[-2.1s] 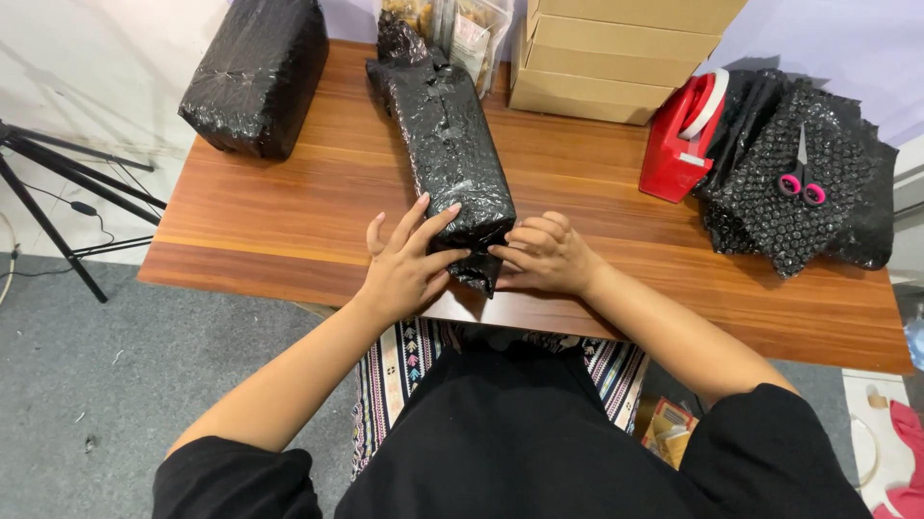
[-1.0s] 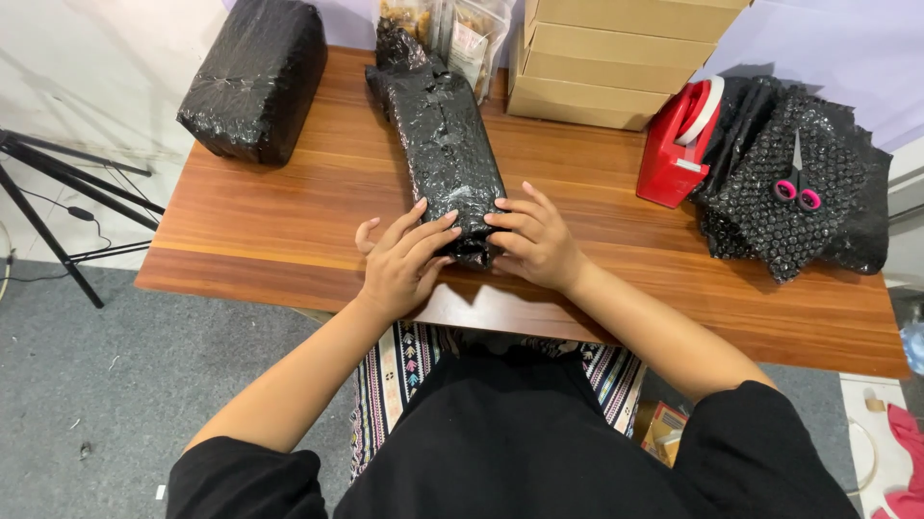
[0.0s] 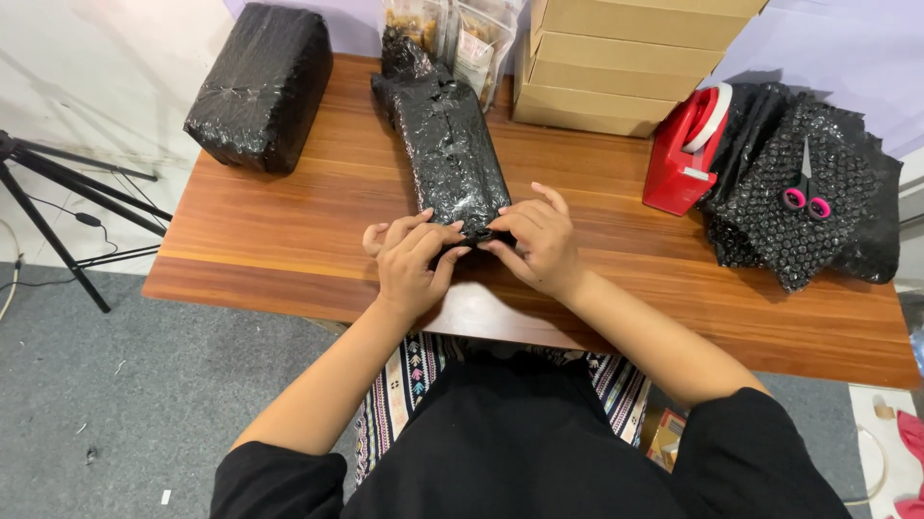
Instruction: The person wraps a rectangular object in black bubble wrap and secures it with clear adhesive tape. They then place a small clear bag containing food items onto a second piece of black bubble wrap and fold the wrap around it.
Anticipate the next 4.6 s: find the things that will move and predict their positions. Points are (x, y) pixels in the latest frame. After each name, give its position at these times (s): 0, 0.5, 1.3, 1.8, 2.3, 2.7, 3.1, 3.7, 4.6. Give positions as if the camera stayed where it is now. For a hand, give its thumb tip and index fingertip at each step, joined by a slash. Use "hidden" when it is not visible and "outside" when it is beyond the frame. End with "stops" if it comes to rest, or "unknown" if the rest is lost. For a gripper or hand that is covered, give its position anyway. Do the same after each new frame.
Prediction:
long box in black bubble wrap: (449, 157) (446, 152) (445, 153) (467, 198) (531, 233) (543, 232) (536, 224) stops
left hand: (466, 244)/(462, 239) (467, 238)/(457, 233) (457, 227)/(396, 186) (456, 299)/(413, 239) (470, 276)/(476, 225) (456, 226)/(474, 186) (452, 208)/(433, 142) (451, 191)/(436, 174) (442, 200)/(448, 181)
right hand: (483, 242)/(493, 231) (478, 233)/(485, 214) (460, 222)/(494, 154) (476, 300)/(518, 224) (496, 323)/(559, 260) (537, 293)/(526, 245) (528, 270)/(514, 206) (501, 276)/(466, 213) (497, 268)/(464, 204)

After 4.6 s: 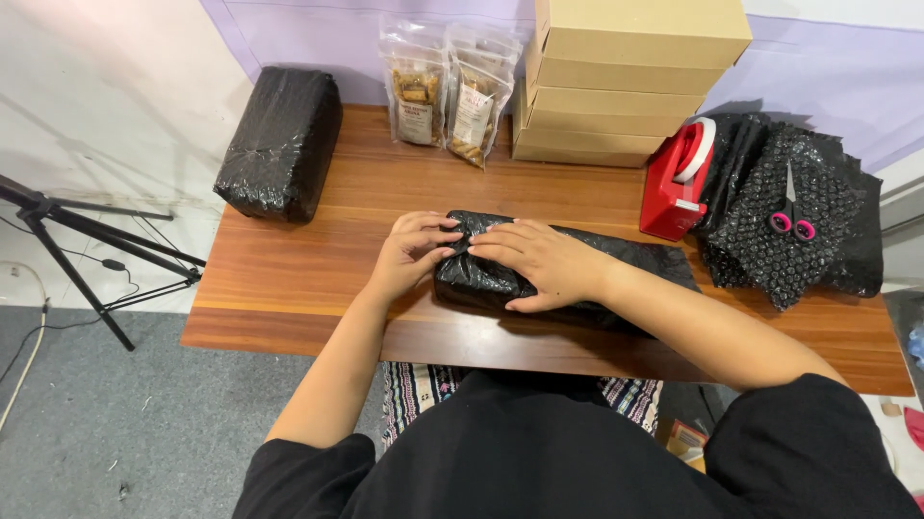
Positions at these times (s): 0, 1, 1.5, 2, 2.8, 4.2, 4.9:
strip of clear adhesive tape: hidden hidden (690, 202) (688, 199) (684, 223) (483, 240) (467, 244)
right hand: (508, 310)/(475, 253) (685, 157)/(695, 133) (699, 195)/(698, 202) (698, 194)/(702, 194) (684, 223)/(685, 224) (486, 233)/(490, 234) (468, 243)/(479, 243)

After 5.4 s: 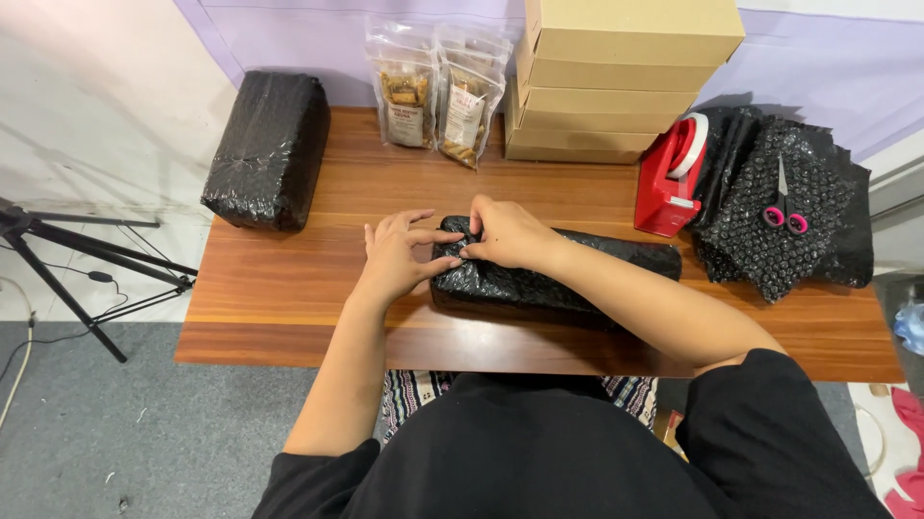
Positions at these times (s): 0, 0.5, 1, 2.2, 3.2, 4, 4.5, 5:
long box in black bubble wrap: (537, 271) (537, 271) (539, 272) (543, 268) (541, 270) (543, 266) (512, 262) (450, 233)
strip of clear adhesive tape: (462, 252) (464, 255) (471, 258) (481, 254) hidden hidden hidden hidden
left hand: (458, 263)/(460, 236) (458, 264)/(460, 237) (459, 262)/(463, 235) (470, 254)/(431, 211) (453, 257)/(450, 208) (485, 291)/(488, 243) (446, 242)/(411, 214) (412, 208)/(335, 197)
right hand: (466, 252)/(476, 234) (469, 255)/(488, 235) (484, 257)/(508, 236) (496, 258)/(509, 241) (579, 244)/(558, 212) (568, 296)/(556, 236) (565, 297)/(568, 245) (498, 270)/(504, 226)

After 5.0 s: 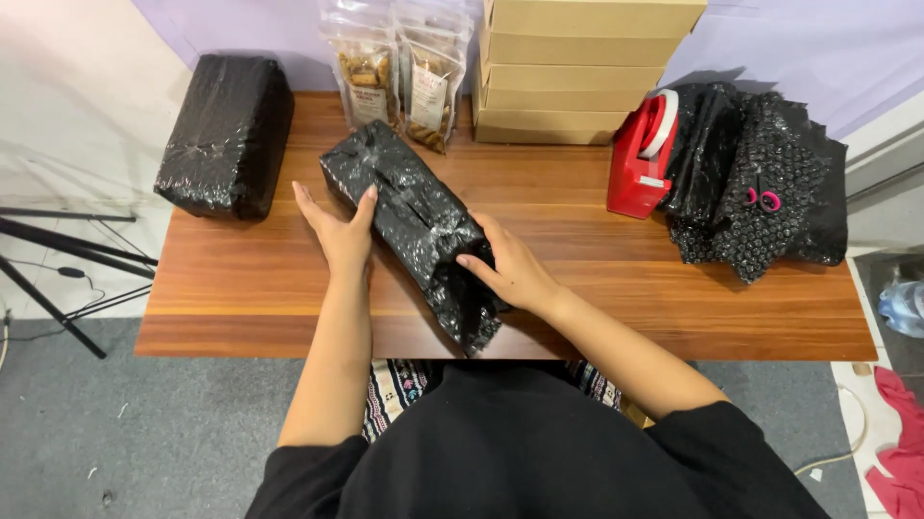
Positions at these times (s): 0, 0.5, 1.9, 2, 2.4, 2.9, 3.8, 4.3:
long box in black bubble wrap: (411, 219) (388, 211) (391, 205) (391, 203) (390, 207) (390, 209) (392, 202) (394, 199)
left hand: (375, 194)/(294, 184) (432, 274)/(346, 223) (456, 330)/(453, 287) (449, 326)/(447, 294) (455, 299)/(455, 297) (473, 318)/(466, 319) (497, 322)/(495, 288) (503, 340)/(497, 302)
right hand: (458, 255)/(464, 209) (468, 274)/(459, 212) (492, 309)/(495, 282) (494, 287)/(488, 274) (522, 259)/(514, 244) (517, 274)/(509, 261) (514, 294)/(515, 210) (484, 288)/(471, 267)

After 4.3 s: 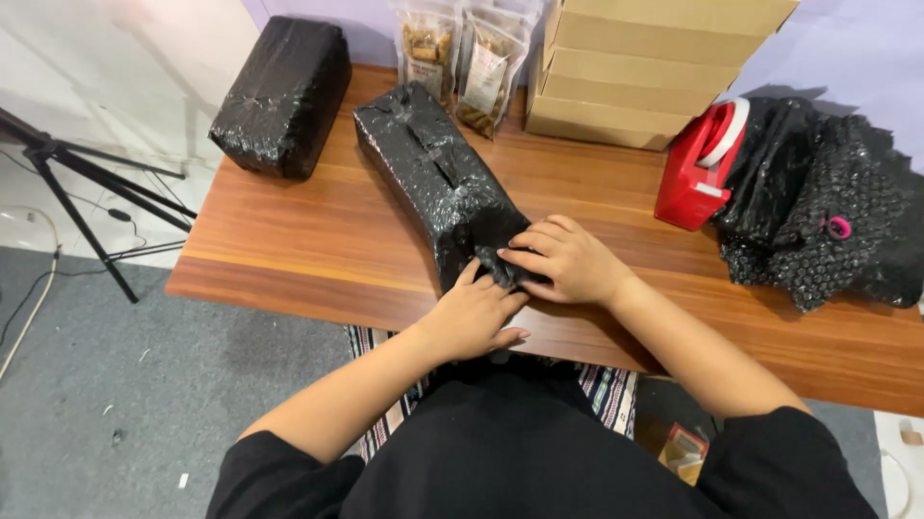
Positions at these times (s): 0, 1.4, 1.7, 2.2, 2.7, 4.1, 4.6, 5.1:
left hand: (525, 336)/(524, 298) (497, 307)/(492, 278) (501, 310)/(500, 275) (497, 312)/(497, 272) (503, 310)/(505, 269) (442, 275)/(459, 263) (453, 284)/(465, 248) (476, 294)/(475, 251)
right hand: (514, 279)/(504, 255) (500, 238)/(511, 201) (502, 239)/(507, 206) (514, 251)/(516, 192) (497, 249)/(495, 246) (488, 264)/(483, 263) (504, 275)/(495, 269) (485, 276)/(497, 256)

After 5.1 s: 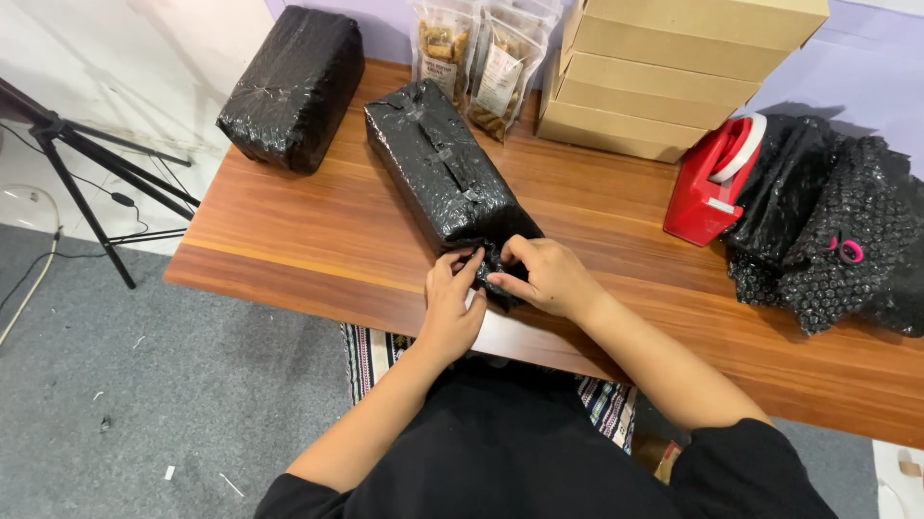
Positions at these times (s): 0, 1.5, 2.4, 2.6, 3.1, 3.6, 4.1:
left hand: (482, 295)/(483, 251) (484, 245)/(486, 204) (486, 236)/(491, 215) stops
right hand: (492, 277)/(506, 258) (502, 212)/(524, 162) (490, 228)/(506, 180) (492, 232)/(504, 181) (496, 242)/(503, 181) (474, 297)/(482, 277) (488, 297)/(494, 282)

